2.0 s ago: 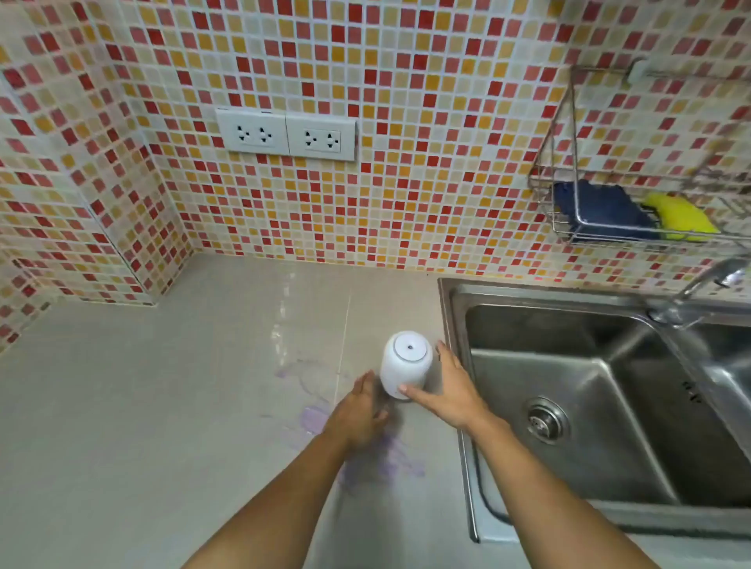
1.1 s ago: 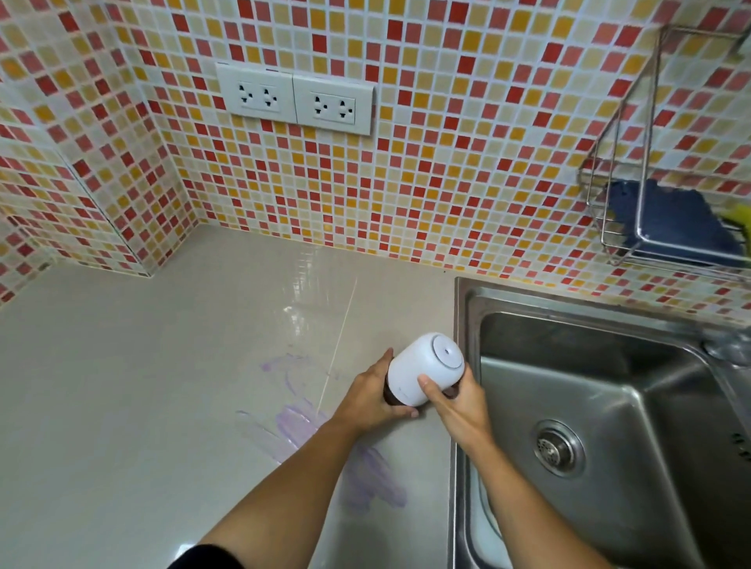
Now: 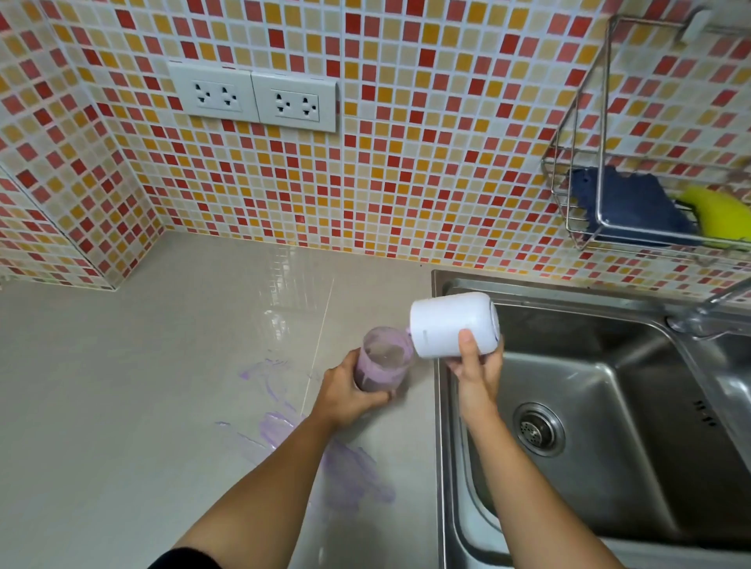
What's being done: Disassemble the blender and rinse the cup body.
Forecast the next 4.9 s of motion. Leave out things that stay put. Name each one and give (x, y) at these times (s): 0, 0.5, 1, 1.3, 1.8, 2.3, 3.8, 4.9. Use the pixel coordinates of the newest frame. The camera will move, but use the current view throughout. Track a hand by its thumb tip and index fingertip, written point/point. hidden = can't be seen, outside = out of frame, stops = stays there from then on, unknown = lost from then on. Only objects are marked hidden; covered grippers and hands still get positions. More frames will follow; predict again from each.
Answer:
white blender motor housing: (453, 325) (410, 347) (391, 356) (384, 359) stops
clear plastic blender cup: (384, 359) (343, 309) (347, 276) (380, 244) (583, 342) (647, 381) (675, 338) (684, 361)
small purple-stained blending rod: (407, 334) (410, 317) (392, 349) stops
chrome faucet handle: hidden hidden hidden hidden (715, 334) (715, 334) (703, 327) (692, 334)
left hand: (392, 394)/(375, 354) (362, 339)/(336, 308) (367, 310)/(341, 275) (407, 285)/(381, 245) (614, 391)/(577, 334) (666, 416)/(643, 362) (696, 371)/(663, 328) (709, 360)/(677, 351)
right hand: (459, 332)/(478, 315) (385, 372)/(425, 345) (362, 390)/(403, 348) (388, 400)/(429, 344) (615, 406)/(636, 379) (702, 429)/(717, 401) (703, 367)/(705, 322) (697, 397)/(706, 367)

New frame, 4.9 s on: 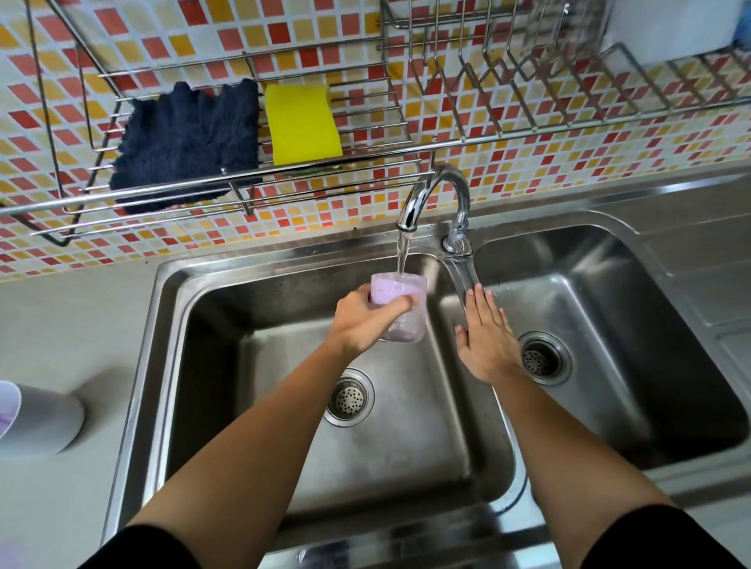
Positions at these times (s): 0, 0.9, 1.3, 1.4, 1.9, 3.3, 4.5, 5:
clear plastic blender cup: (398, 306) (391, 310) (399, 315) (395, 315) (394, 312) (372, 337) (340, 306) (345, 325)
left hand: (415, 300)/(399, 293) (409, 341)/(382, 292) (409, 345)/(392, 290) (405, 346)/(390, 293) (405, 341)/(392, 287) (390, 371)/(374, 315) (335, 349)/(366, 304) (362, 363)/(348, 300)
right hand: (463, 326)/(473, 289) (459, 326)/(473, 290) (464, 323)/(474, 289) (465, 322)/(473, 289) (441, 269)/(447, 253) (474, 336)/(479, 298) (476, 339)/(477, 296) (481, 271)/(479, 248)

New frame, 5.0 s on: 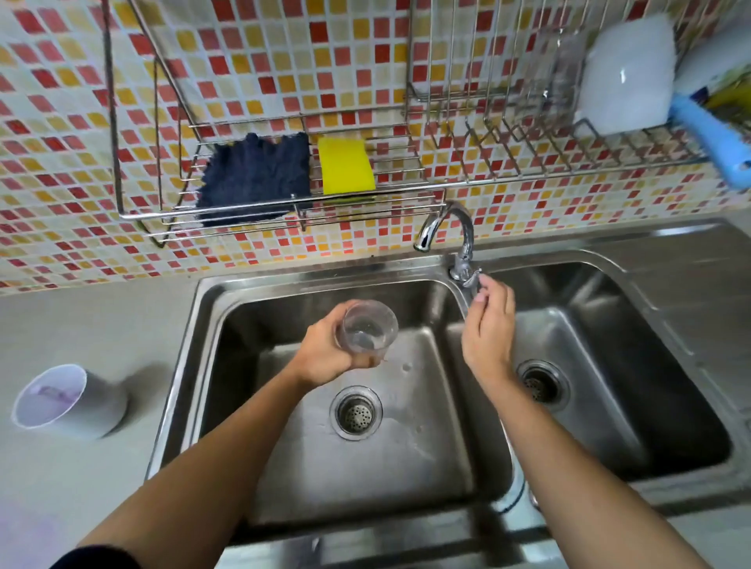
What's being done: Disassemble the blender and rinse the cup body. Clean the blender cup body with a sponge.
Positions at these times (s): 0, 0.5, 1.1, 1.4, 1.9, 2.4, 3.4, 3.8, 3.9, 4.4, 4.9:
clear plastic blender cup: (366, 330) (306, 319) (287, 331) (303, 347) (332, 366) (353, 347) (366, 339) (364, 344) (357, 342) (379, 344) (368, 349)
yellow sponge with green scouring side: (346, 165) (346, 168) (339, 277) (352, 353) (358, 374) (375, 372) (388, 360) (388, 361) (384, 381) (404, 354) (392, 383)
left hand: (379, 363)/(369, 309) (323, 362)/(313, 293) (303, 375)/(290, 289) (335, 392)/(325, 305) (327, 418)/(330, 306) (354, 385)/(328, 306) (362, 375)/(343, 309) (361, 377)/(347, 305) (356, 376)/(337, 307) (371, 393)/(359, 312) (371, 385)/(353, 314)
right hand: (482, 289)/(481, 270) (315, 147)/(362, 113) (332, 304)/(309, 240) (360, 393)/(335, 344) (362, 361)/(378, 375) (395, 411)/(375, 397) (411, 376)/(390, 380) (417, 372)/(392, 379) (426, 387)/(378, 384) (438, 369)/(435, 383) (427, 389)/(390, 397)

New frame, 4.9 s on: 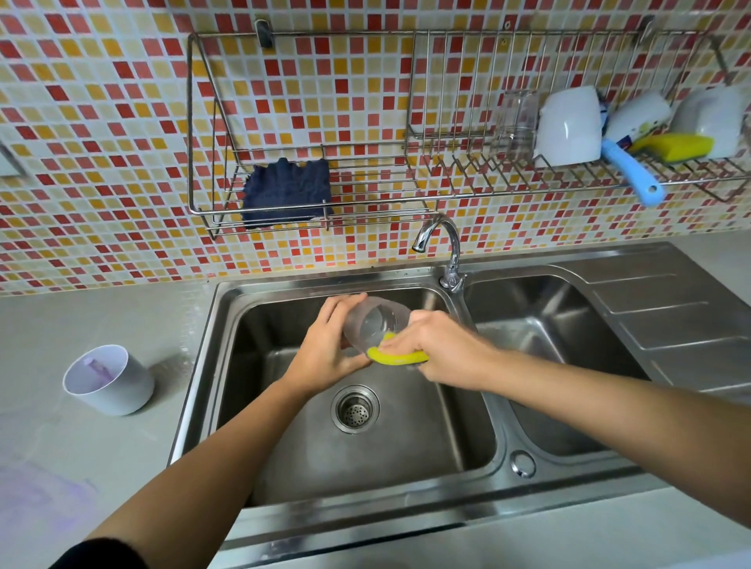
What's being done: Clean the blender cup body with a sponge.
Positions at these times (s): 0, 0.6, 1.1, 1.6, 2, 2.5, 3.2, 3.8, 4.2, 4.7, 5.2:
clear plastic blender cup: (375, 326) (387, 343) (389, 326) (385, 323) (393, 329) (358, 315) (337, 289) (373, 306) (388, 301) (383, 304) (405, 306)
yellow sponge with green scouring side: (395, 351) (405, 346) (403, 340) (401, 343) (410, 338) (403, 280) (347, 166) (361, 179) stops
chrome faucet handle: (458, 282) (458, 282) (458, 282) (458, 282) (458, 282) (458, 282) (458, 282) (458, 282) (458, 279) (445, 282) (445, 291)
left hand: (378, 356)/(364, 298) (385, 371)/(382, 300) (397, 361)/(377, 301) (386, 356)/(369, 295) (388, 364)/(381, 295) (370, 350)/(344, 300) (351, 322)/(321, 276) (399, 344)/(371, 297) (410, 328)/(383, 293) (404, 329)/(378, 297) (426, 326)/(398, 299)
right hand: (423, 354)/(394, 361) (425, 347)/(432, 362) (443, 359)/(429, 364) (415, 359)/(394, 355) (434, 358)/(423, 359) (397, 284)/(386, 241) (342, 181)/(355, 147) (496, 247)/(502, 251) (457, 277)/(464, 277) (449, 296)/(435, 275) (446, 344)/(455, 316)

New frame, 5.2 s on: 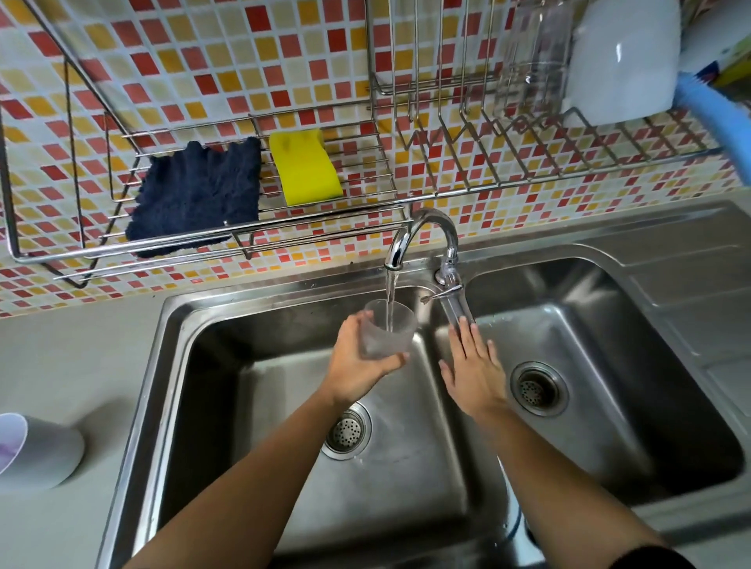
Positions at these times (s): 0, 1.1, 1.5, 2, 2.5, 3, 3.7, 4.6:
clear plastic blender cup: (386, 330) (384, 342) (385, 343) (380, 340) (379, 337) (374, 346) (332, 345) (325, 366)
chrome faucet handle: (441, 293) (441, 293) (441, 293) (441, 293) (437, 291) (458, 284) stops
left hand: (413, 359)/(377, 318) (399, 371)/(374, 321) (401, 374)/(374, 323) (395, 374)/(371, 322) (395, 371)/(370, 316) (392, 379)/(370, 329) (340, 373)/(361, 323) (348, 391)/(311, 343)
right hand: (444, 360)/(455, 324) (456, 358)/(461, 323) (456, 358)/(461, 323) (453, 322)/(458, 297) (430, 296)/(431, 288) (445, 322)/(467, 298) (455, 358)/(462, 323) (418, 377)/(427, 345)

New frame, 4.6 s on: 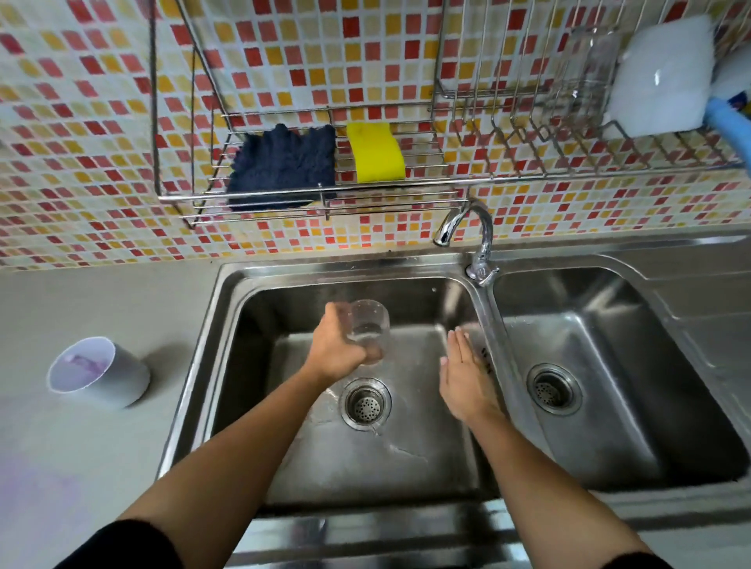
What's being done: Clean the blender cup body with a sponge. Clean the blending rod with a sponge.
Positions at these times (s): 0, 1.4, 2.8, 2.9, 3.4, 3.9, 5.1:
clear plastic blender cup: (366, 331) (47, 349) (39, 354) stops
small purple-stained blending rod: (87, 364) (87, 364) (91, 373) (93, 370) (67, 339) (198, 334) (354, 319)
yellow sponge with green scouring side: (375, 151) (375, 151) (375, 151) (375, 151) (375, 151) (375, 151) (394, 318)
left hand: (385, 354)/(354, 310) (63, 373)/(37, 332) (69, 355)/(86, 348) (70, 355)/(86, 349) (31, 328)/(45, 318) (162, 323)/(173, 312) (329, 336)/(335, 340)
right hand: (446, 353)/(455, 327) (150, 410)/(190, 367) (62, 398)/(112, 335) (63, 398)/(113, 335) (52, 395)/(124, 326) (281, 163)/(313, 145) (382, 341)/(398, 267)

